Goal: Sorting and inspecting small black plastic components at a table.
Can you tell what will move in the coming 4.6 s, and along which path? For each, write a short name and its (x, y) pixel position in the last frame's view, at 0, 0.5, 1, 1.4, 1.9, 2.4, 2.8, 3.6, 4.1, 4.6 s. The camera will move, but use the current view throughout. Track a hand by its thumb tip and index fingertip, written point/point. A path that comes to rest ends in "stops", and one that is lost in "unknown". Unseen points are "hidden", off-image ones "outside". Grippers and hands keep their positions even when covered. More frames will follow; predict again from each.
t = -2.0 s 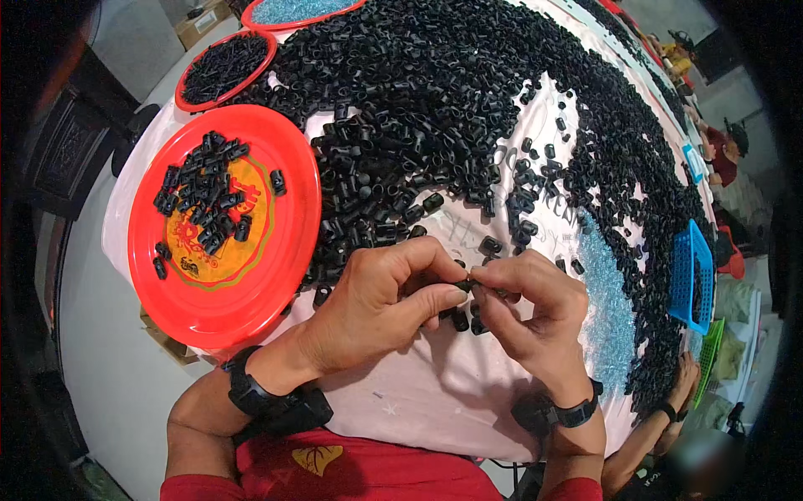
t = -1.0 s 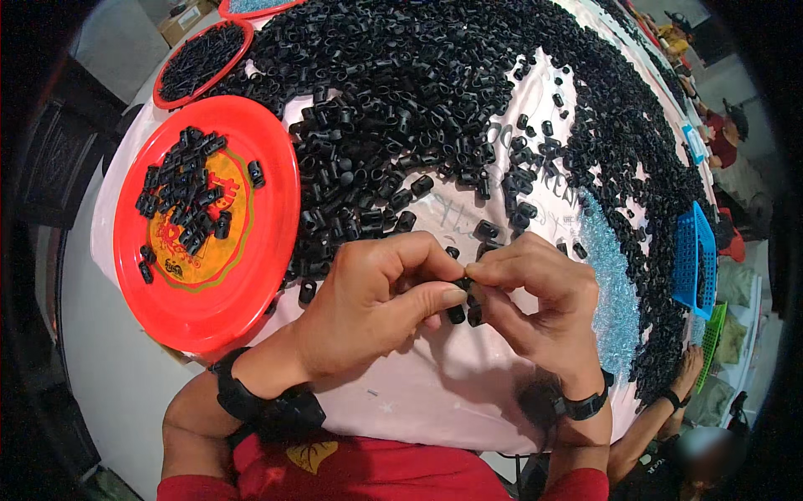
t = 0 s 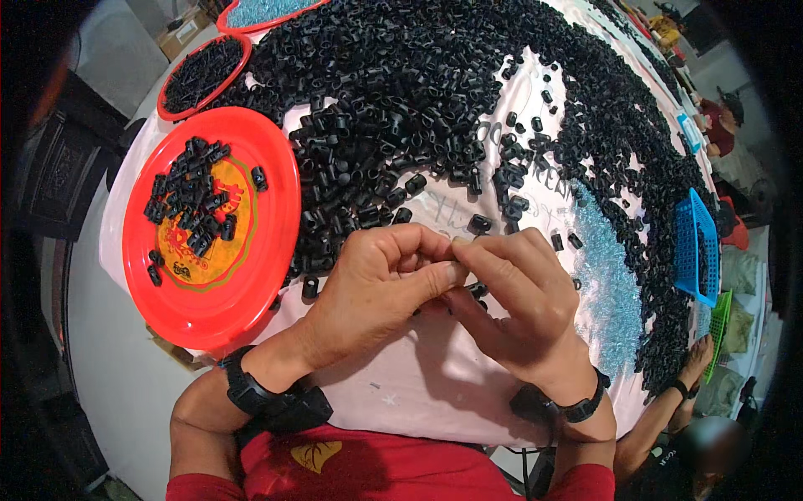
left hand: (455, 268)/(465, 260) (455, 274)/(468, 271) (461, 283)/(473, 314) (470, 280)/(481, 309) (462, 280)/(473, 297) (456, 276)/(461, 268) (452, 280)/(455, 267) (442, 292)/(442, 279) (439, 284)/(441, 276) (453, 267)/(460, 258)
right hand: (458, 287)/(460, 242) (449, 294)/(452, 239) (456, 298)/(460, 251) (456, 296)/(461, 249) (475, 275)/(461, 248) (479, 270)/(466, 238) (481, 280)/(466, 250) (470, 290)/(469, 272) (470, 284)/(464, 265) (455, 290)/(455, 247)

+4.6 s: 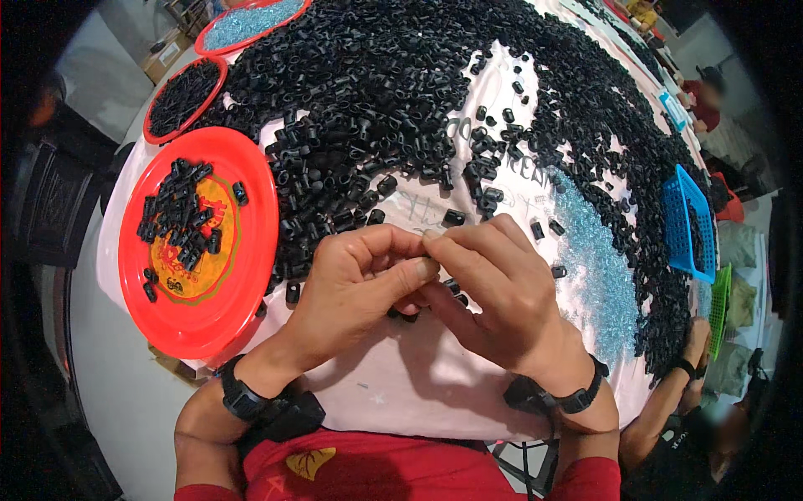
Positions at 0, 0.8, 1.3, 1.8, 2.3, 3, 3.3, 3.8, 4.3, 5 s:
small black plastic cap: (433, 268) (447, 265) (441, 275) (440, 282) (444, 266) (447, 265) (435, 268) (436, 258) (437, 264) (431, 276)
left hand: (429, 263)/(438, 255) (438, 259)/(457, 260) (436, 276)/(451, 300) (437, 276)/(454, 309) (434, 267)/(451, 296) (441, 278)/(453, 271) (437, 288)/(441, 261) (428, 271)/(439, 241) (426, 276)/(436, 253) (422, 285)/(427, 267)
right hand: (434, 286)/(426, 243) (436, 287)/(431, 233) (434, 290)/(434, 248) (427, 298)/(429, 252) (433, 287)/(431, 243) (466, 270)/(440, 243) (471, 268)/(454, 237) (458, 262)/(451, 240) (463, 272)/(454, 251) (450, 291)/(448, 268)

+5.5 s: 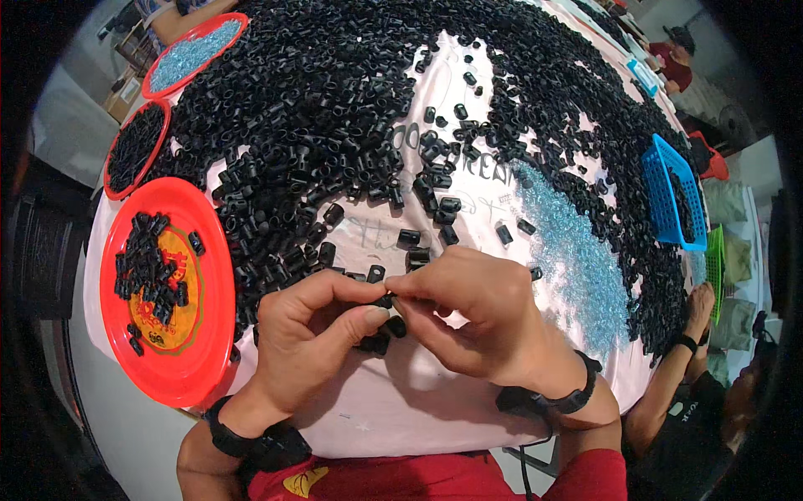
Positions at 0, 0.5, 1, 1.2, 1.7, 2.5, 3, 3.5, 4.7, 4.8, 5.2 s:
small black plastic cap: (384, 302) (385, 291) (388, 285) (389, 283) (404, 297) (429, 285) (424, 305) hidden (420, 293) (429, 283) (428, 306)
left hand: (378, 311)/(384, 297) (375, 303)/(374, 289) (372, 286)/(383, 275) (376, 287)/(395, 283) (383, 293)/(418, 302) (380, 292)/(412, 292) (386, 306)/(425, 324) (206, 240)/(257, 232) (389, 295)/(420, 314) (367, 282)/(408, 290) (399, 313)/(430, 317)
right hand: (409, 310)/(402, 292) (409, 300)/(391, 280) (393, 309)/(374, 266) (391, 312)/(377, 258) (400, 310)/(389, 266) (402, 311)/(405, 252) (396, 323)/(394, 278) (436, 499)/(427, 469) (410, 317)/(395, 266) (410, 306)/(403, 259) (405, 323)/(399, 276)

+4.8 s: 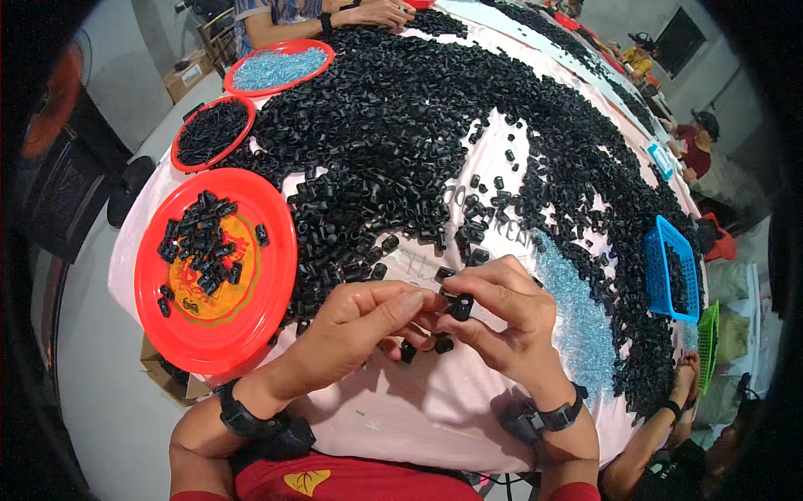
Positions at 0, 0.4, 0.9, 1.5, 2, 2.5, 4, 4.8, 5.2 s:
small black plastic cap: (460, 307) (458, 323) hidden hidden hidden hidden hidden hidden hidden
left hand: (418, 294)/(441, 312) (439, 321)/(456, 333) (216, 208)/(255, 218) (406, 334)/(410, 318) (428, 338)/(439, 282) (449, 358)/(471, 310) (461, 323)/(477, 293) (466, 239)/(468, 228) (465, 268)/(466, 253)
right hand: (441, 324)/(445, 284) (435, 336)/(443, 295) (449, 333)/(446, 319) (487, 290)/(482, 277) (515, 277)/(512, 268) (525, 291)/(525, 276) (520, 270)/(524, 266) (514, 265)/(518, 267) (509, 266)/(506, 260)

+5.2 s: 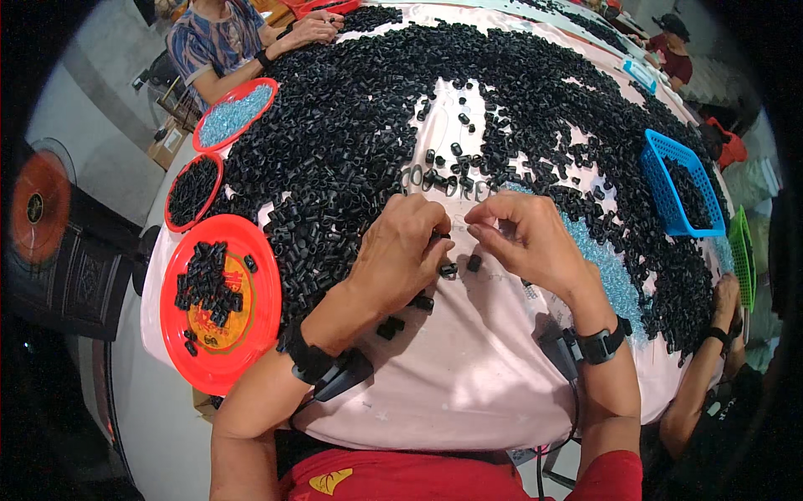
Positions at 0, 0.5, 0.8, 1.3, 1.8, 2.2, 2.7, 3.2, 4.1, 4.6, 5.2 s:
left hand: (442, 244)/(437, 228) (445, 280)/(449, 261) (429, 285)/(435, 272) (423, 289)/(431, 272) (423, 285)/(434, 272) (427, 284)/(441, 278) (421, 284)/(440, 277) stops
right hand: (481, 229)/(478, 224) (480, 232)/(476, 223) (469, 251)/(461, 241) (453, 277)/(432, 259) (459, 286)/(432, 263) (458, 286)/(445, 267) stops

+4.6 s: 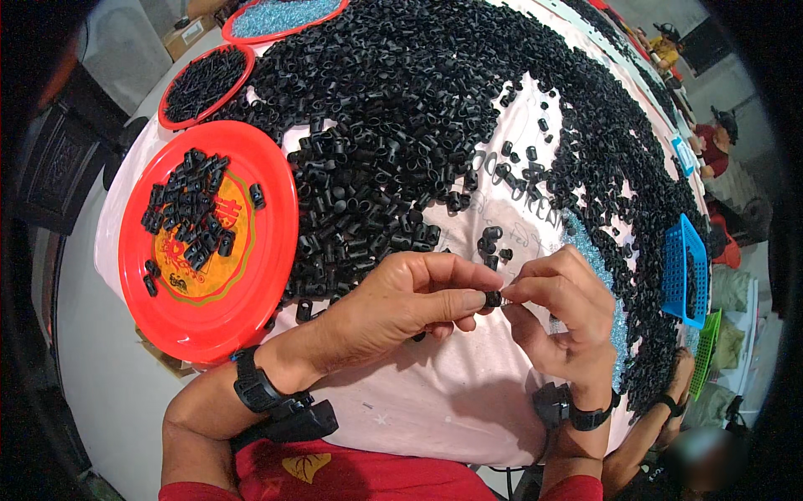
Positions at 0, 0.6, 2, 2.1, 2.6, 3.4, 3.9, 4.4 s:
small black plastic cap: (493, 298) (494, 300) (471, 245) (475, 262) (483, 282) (484, 286) (480, 289) (476, 296)
small black plastic insert: hidden hidden hidden (505, 257) (499, 283) (497, 286) hidden hidden
left hand: (480, 297)/(495, 288) (480, 291)/(494, 284) (452, 249)/(469, 231) (462, 264)/(477, 246) (477, 288)/(485, 270) (475, 292)/(485, 273) (475, 297)/(482, 282) (469, 305)/(472, 298)
right hand: (510, 307)/(513, 290) (510, 307)/(513, 290) (526, 268)/(525, 252) (517, 269)/(517, 250) (504, 293)/(496, 268) (508, 296)/(495, 274) (504, 299)/(494, 278) (498, 305)/(493, 292)

